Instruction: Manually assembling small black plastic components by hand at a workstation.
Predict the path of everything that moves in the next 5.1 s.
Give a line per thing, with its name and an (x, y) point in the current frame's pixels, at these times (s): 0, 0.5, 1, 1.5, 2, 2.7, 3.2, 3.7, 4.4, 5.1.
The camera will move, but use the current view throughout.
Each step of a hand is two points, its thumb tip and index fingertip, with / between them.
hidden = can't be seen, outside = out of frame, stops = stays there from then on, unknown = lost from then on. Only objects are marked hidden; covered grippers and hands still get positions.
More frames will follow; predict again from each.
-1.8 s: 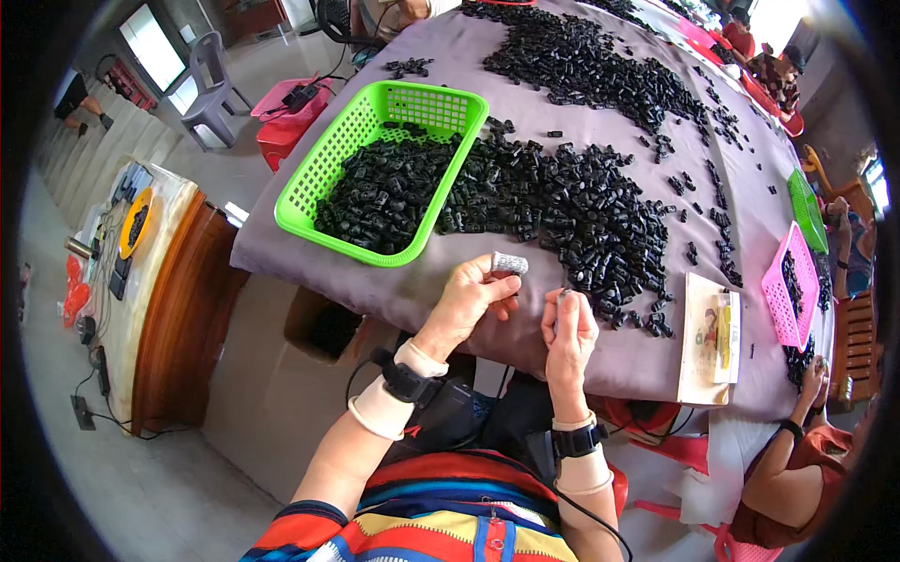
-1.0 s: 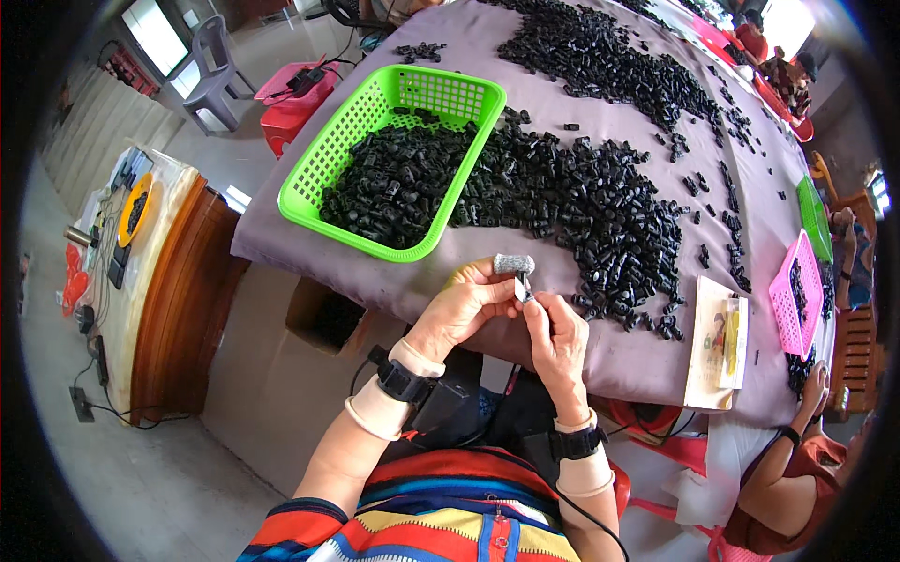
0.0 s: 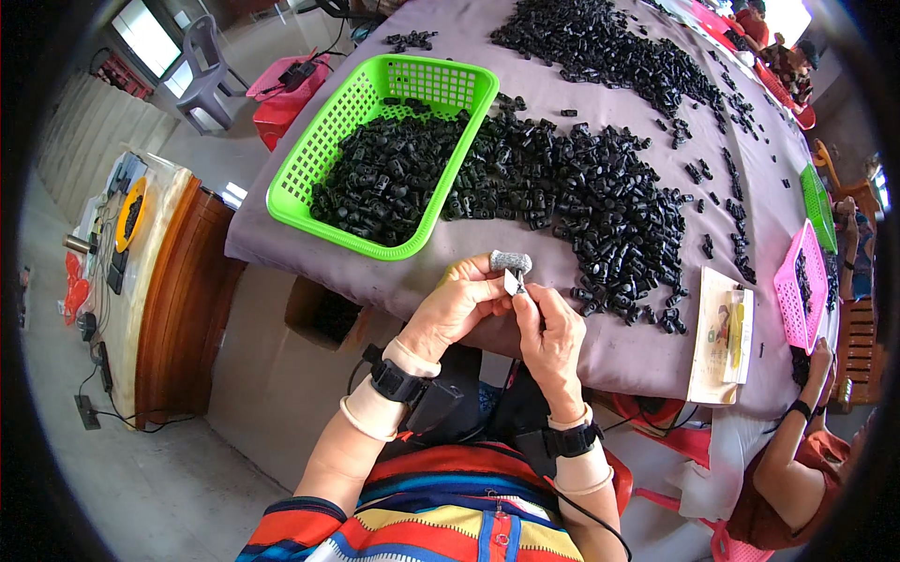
small trimming knife: (517, 288) (517, 288) (517, 289) (544, 286) (586, 290) (597, 304) (538, 286) (530, 274) (516, 283) (523, 284)
left hand: (508, 280)/(522, 266) (507, 278)/(522, 266) (509, 279)/(524, 266) (519, 282)/(528, 266) (499, 245)/(498, 224) (582, 295)/(577, 282) (522, 279)/(526, 263) (516, 275)/(529, 265) (500, 264)/(514, 254) (503, 267)/(517, 256)
right hand: (518, 300)/(526, 292) (519, 299)/(527, 293) (518, 300)/(526, 291) (544, 297)/(545, 294) (588, 296)/(565, 296) (607, 306)/(577, 310) (544, 294)/(539, 298) (534, 282)/(528, 282) (518, 292)/(525, 289) (524, 293)/(528, 290)

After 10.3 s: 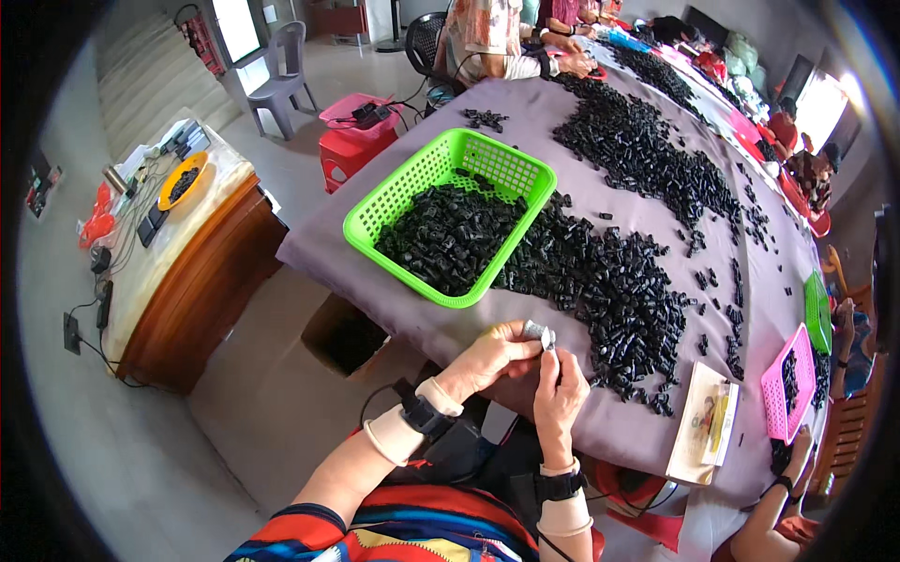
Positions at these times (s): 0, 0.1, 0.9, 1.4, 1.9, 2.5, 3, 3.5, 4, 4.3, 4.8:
small trimming knife: (550, 347) (555, 345) (632, 360) (623, 373) (590, 359) (539, 352) (554, 359) (545, 365) (544, 361) (556, 359) (537, 356)
small black plastic part: hidden hidden hidden (598, 379) (541, 341) stops
left hand: (538, 343)/(548, 339) (539, 345)/(549, 338) (568, 367)/(577, 358) (591, 384)/(592, 373) (542, 347)/(548, 336) (532, 336)/(544, 328) stops
right hand: (550, 355)/(552, 354) (556, 354)/(555, 353) (628, 364)/(614, 359) (623, 378)/(609, 373) (589, 368)/(584, 363) (541, 361)/(545, 356) (552, 365)/(555, 358) (543, 370)/(549, 353) (544, 366)/(549, 352) (553, 366)/(554, 358) (539, 363)/(544, 353)

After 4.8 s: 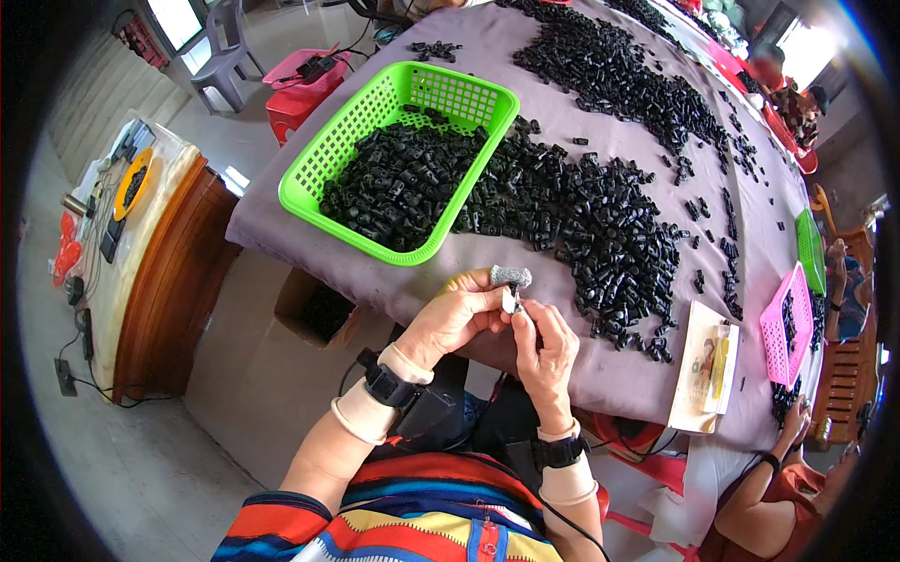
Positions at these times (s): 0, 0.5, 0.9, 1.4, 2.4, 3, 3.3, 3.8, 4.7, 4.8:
small trimming knife: (515, 308) (515, 306) (514, 303) (512, 306) (548, 304) (553, 303) (555, 301) (555, 303) (511, 306) (513, 307)
small black plastic part: hidden hidden hidden hidden hidden hidden hidden (533, 263) (507, 292) (509, 291)
left hand: (507, 289)/(523, 280) (504, 290)/(521, 280) (504, 292)/(521, 283) (505, 292)/(522, 284) (514, 291)/(524, 280) (534, 244)/(542, 238) (544, 242)/(549, 234) (530, 266)/(533, 254) (504, 297)/(519, 284) (504, 296)/(518, 283)
right hand: (518, 315)/(523, 304) (517, 314)/(522, 304) (514, 312)/(522, 305) (514, 315)/(522, 310) (545, 313)/(543, 311) (551, 312)/(546, 308) (551, 310)/(548, 306) (553, 311)/(548, 305) (514, 318)/(520, 309) (516, 316)/(522, 309)

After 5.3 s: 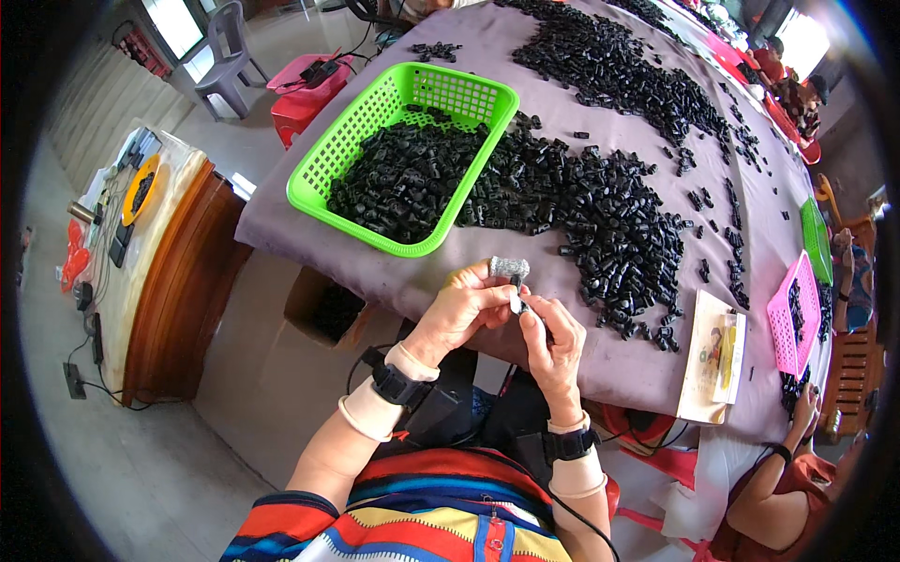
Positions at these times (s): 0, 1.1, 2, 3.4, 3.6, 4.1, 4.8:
small trimming knife: (522, 308) (517, 300) (513, 298) (514, 299) (511, 302) (524, 292) (580, 296)
left hand: (514, 290)/(522, 273) (505, 283)/(520, 275) (505, 287)/(519, 279) (506, 284)/(518, 282) (505, 285)/(518, 280) (507, 286)/(520, 285) (531, 251)/(539, 234)
right hand: (524, 315)/(526, 300) (521, 308)/(525, 296) (517, 306)/(524, 297) (516, 307)/(527, 301) (514, 310)/(524, 304) (526, 303)/(531, 299) (574, 305)/(563, 299)

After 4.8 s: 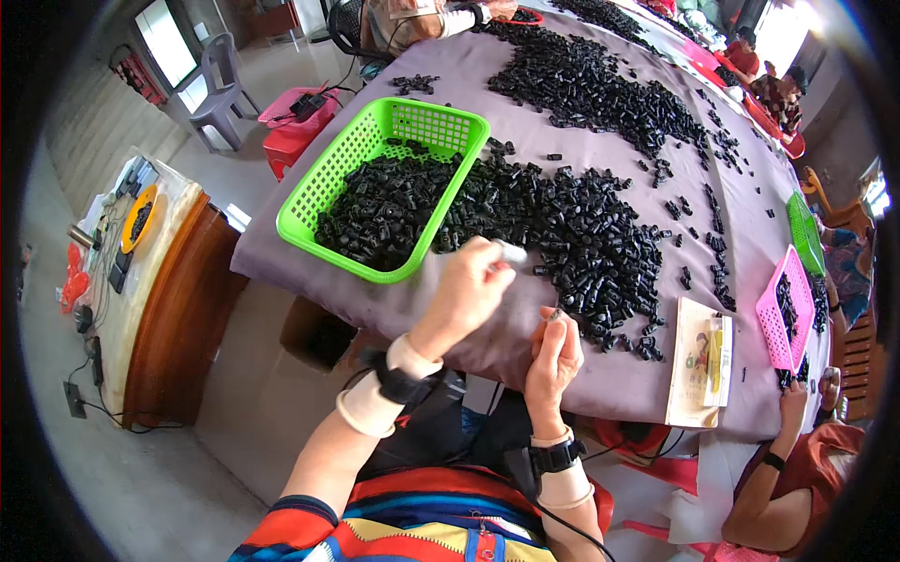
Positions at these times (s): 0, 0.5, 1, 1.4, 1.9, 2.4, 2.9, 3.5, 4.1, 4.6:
small trimming knife: (557, 312) (554, 311) (519, 309) (494, 321) (494, 319) (502, 317) (512, 315) (494, 322) stops
left hand: (506, 271)/(514, 255) (538, 273)/(544, 256) (486, 305)/(499, 297) (483, 305)/(498, 299) (485, 306)/(499, 297) (481, 303)/(496, 297) (481, 304)/(493, 292) (484, 307)/(498, 296) stops
right hand: (551, 321)/(541, 316) (558, 318)/(540, 314) (522, 318)/(522, 317) (499, 330)/(502, 323) (499, 327)/(504, 318) (505, 325)/(509, 319) (513, 325)/(515, 322) (498, 329)/(504, 322) stops

